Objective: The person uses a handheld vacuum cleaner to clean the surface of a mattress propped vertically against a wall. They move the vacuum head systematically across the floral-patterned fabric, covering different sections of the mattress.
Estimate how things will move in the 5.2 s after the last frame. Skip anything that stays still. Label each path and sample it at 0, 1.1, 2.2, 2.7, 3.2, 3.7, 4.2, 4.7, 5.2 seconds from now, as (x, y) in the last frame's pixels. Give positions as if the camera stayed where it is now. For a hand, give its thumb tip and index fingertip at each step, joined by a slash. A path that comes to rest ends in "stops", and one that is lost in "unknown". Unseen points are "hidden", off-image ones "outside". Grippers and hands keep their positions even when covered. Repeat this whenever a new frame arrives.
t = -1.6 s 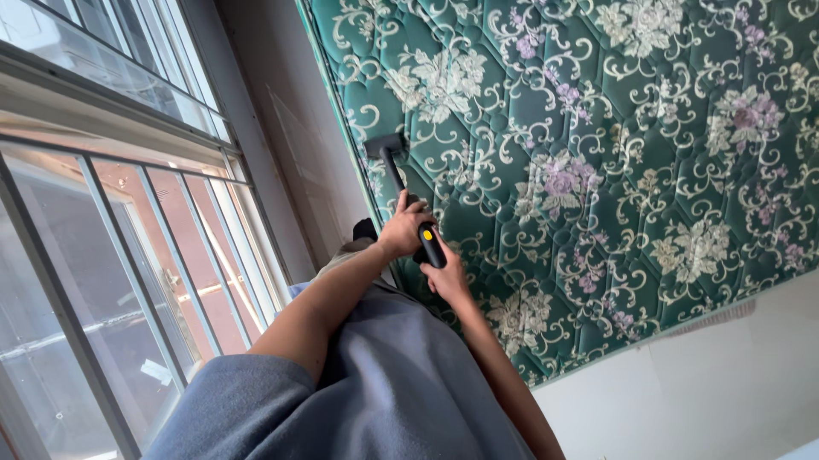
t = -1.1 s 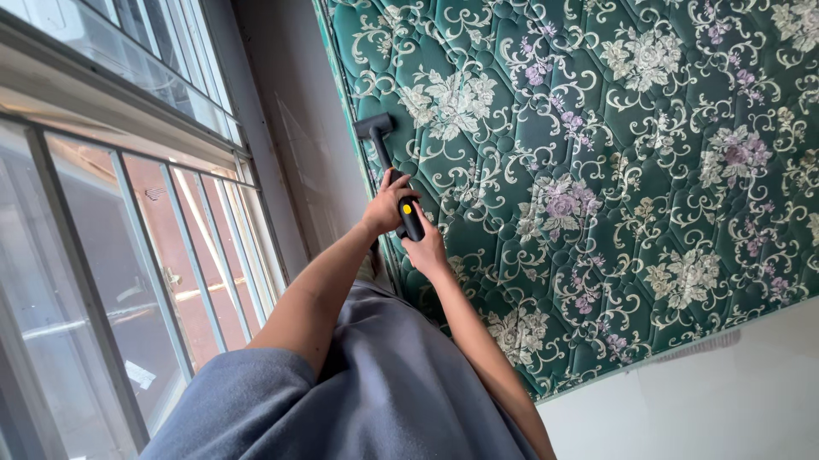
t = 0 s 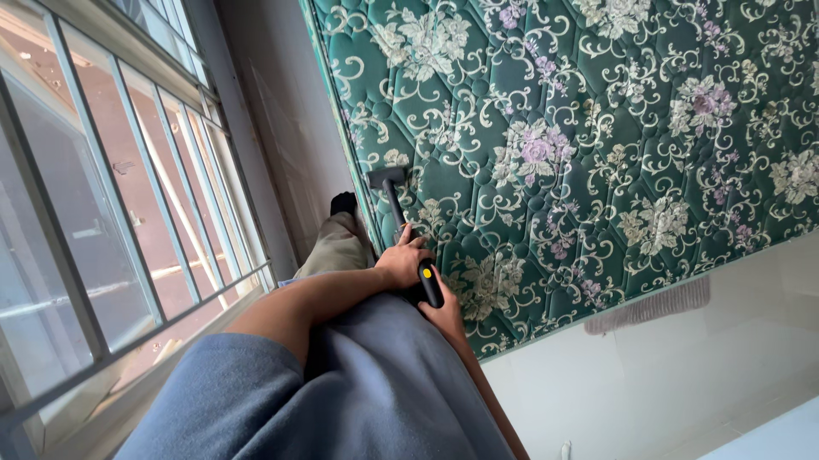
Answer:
black handheld vacuum cleaner: (425, 270) (398, 167) (453, 294) (438, 224) (420, 192) (441, 290) (439, 281) (409, 193) (416, 247)
left hand: (422, 275)/(433, 259) (395, 173)/(410, 158) (447, 298)/(454, 286) (434, 229)/(443, 216) (416, 197)/(430, 183) (439, 293)/(448, 278) (435, 287)/(443, 270) (407, 202)/(417, 185) (419, 249)/(426, 232)
right hand: (423, 303)/(434, 264) (397, 197)/(406, 160) (446, 328)/(455, 296) (432, 254)/(441, 223) (416, 221)/(425, 185) (439, 326)/(448, 289) (435, 316)/(442, 280) (409, 225)/(412, 191) (421, 281)/(424, 241)

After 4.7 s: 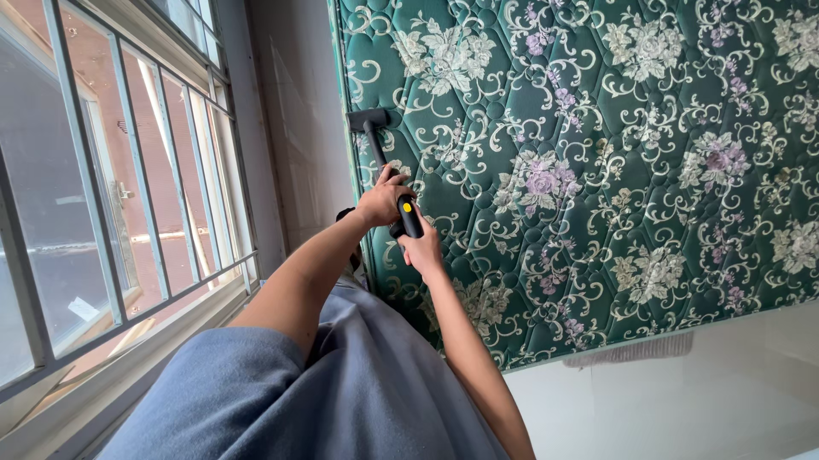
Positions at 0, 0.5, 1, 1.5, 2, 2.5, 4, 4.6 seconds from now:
black handheld vacuum cleaner: (406, 204) (405, 261) (421, 339) (403, 253) (414, 313) (400, 258) (422, 224) (436, 304)
left hand: (403, 213)/(415, 197) (407, 262)/(417, 246) (420, 338)/(432, 323) (406, 252)/(416, 239) (416, 311)/(425, 298) (404, 262)/(415, 246) (418, 229)/(431, 216) (433, 304)/(443, 291)
right hand: (401, 239)/(409, 203) (403, 296)/(413, 256) (415, 372)/(429, 333) (401, 290)/(412, 250) (409, 345)/(423, 308) (396, 290)/(410, 253) (417, 259)/(430, 223) (428, 336)/(441, 300)

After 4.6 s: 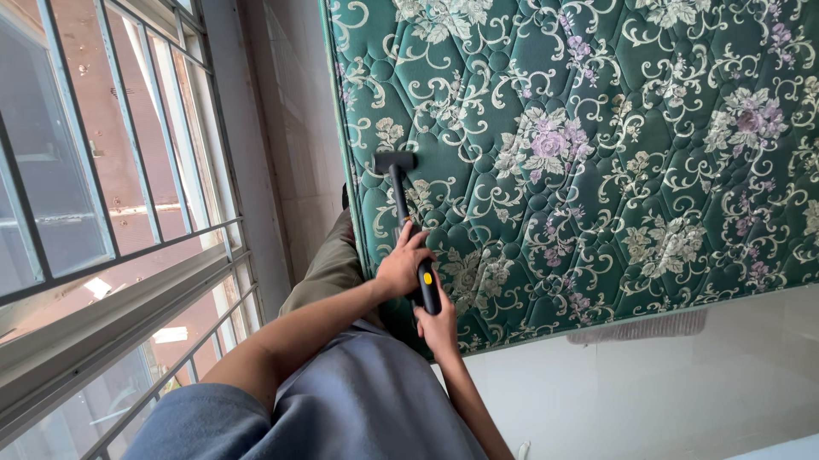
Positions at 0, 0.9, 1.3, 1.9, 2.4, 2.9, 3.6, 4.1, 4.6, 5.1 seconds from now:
black handheld vacuum cleaner: (426, 275) (420, 271) (414, 295) (385, 223) (397, 300) (383, 187) (399, 291) (404, 315) (384, 236) (397, 277)
left hand: (423, 275)/(434, 260) (417, 272)/(427, 257) (414, 294)/(423, 277) (390, 228)/(399, 212) (400, 297)/(409, 282) (390, 189)/(396, 173) (400, 292)/(410, 282) (407, 313)/(417, 304) (392, 242)/(400, 232) (400, 279)/(411, 266)
right hand: (417, 308)/(431, 270) (407, 306)/(425, 270) (404, 330)/(419, 289) (378, 260)/(394, 217) (389, 332)/(407, 290) (375, 222)/(391, 179) (390, 330)/(405, 289) (395, 357)/(410, 314) (378, 273)/(395, 234) (392, 311)/(407, 273)

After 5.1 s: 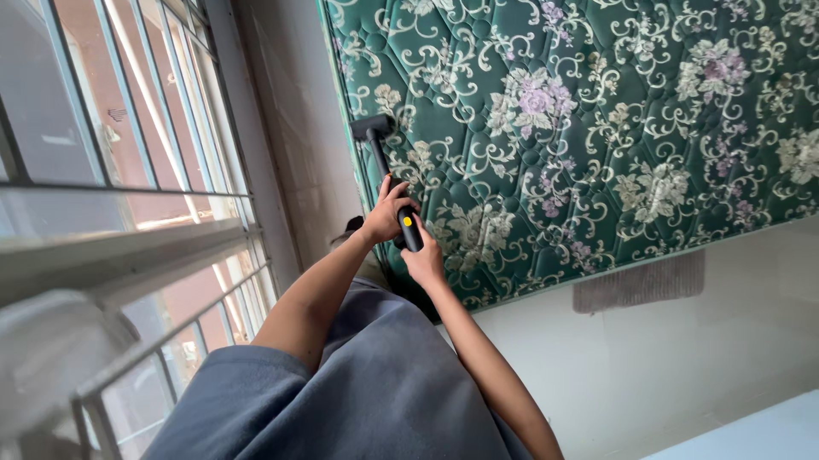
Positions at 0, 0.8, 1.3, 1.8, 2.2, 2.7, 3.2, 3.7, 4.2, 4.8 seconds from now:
black handheld vacuum cleaner: (406, 218) (449, 338) (425, 266) (428, 264) (472, 308) (449, 230) (480, 303) (454, 227) (443, 241) (430, 227)
left hand: (409, 224)/(417, 210) (449, 340)/(457, 325) (425, 268)/(435, 253) (424, 268)/(436, 251) (467, 313)/(472, 297) (444, 238)/(454, 223) (475, 305)/(481, 291) (449, 233)/(457, 217) (440, 247)/(449, 230) (431, 233)/(438, 216)
right hand: (405, 248)/(416, 210) (449, 370)/(456, 334) (426, 297)/(432, 259) (430, 298)/(435, 259) (473, 344)/(474, 306) (451, 268)/(453, 231) (480, 338)/(482, 300) (458, 261)/(459, 224) (441, 275)/(448, 238) (430, 261)/(436, 221)

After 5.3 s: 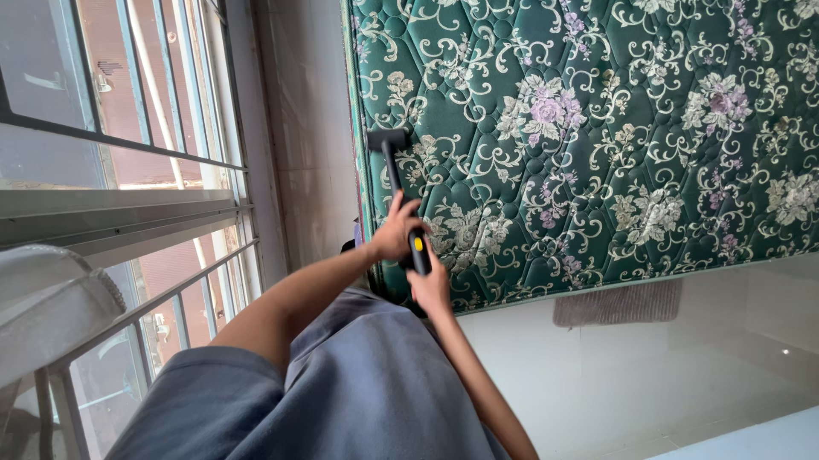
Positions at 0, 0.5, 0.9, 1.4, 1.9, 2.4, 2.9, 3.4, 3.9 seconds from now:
black handheld vacuum cleaner: (417, 240) (410, 249) (387, 175) (410, 229) (425, 305) (440, 365) (436, 360) (427, 310) (455, 380)
left hand: (416, 245)/(427, 231) (415, 254)/(423, 239) (396, 188)/(401, 179) (417, 234)/(423, 223) (429, 299)/(435, 289) (441, 351)/(448, 346) (435, 355)/(444, 344) (420, 307)/(436, 293) (450, 379)/(464, 365)
right hand: (410, 273)/(425, 236) (407, 280)/(419, 242) (378, 208)/(396, 166) (409, 263)/(416, 235) (427, 350)/(435, 319) (442, 411)/(449, 379) (436, 397)/(443, 367) (429, 347)/(436, 318) (456, 413)/(463, 383)

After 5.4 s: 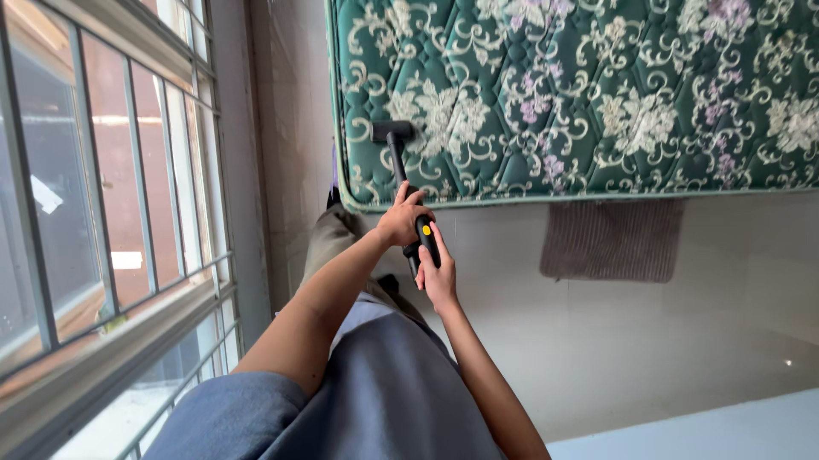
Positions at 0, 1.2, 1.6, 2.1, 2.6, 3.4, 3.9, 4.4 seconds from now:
black handheld vacuum cleaner: (424, 227) (402, 212) (410, 289) (394, 253) (394, 256) (376, 233) (394, 291) (382, 239)
left hand: (418, 233)/(432, 220) (395, 217)/(413, 205) (413, 290)/(423, 277) (390, 257)/(407, 242) (395, 256)/(408, 242) (376, 238)/(392, 223) (399, 290)/(406, 278) (385, 245)/(396, 233)
right hand: (422, 247)/(431, 222) (398, 238)/(411, 214) (409, 315)/(420, 285) (387, 276)/(400, 249) (390, 280)/(404, 252) (371, 258)/(385, 230) (393, 316)/(403, 285) (378, 262)/(390, 236)

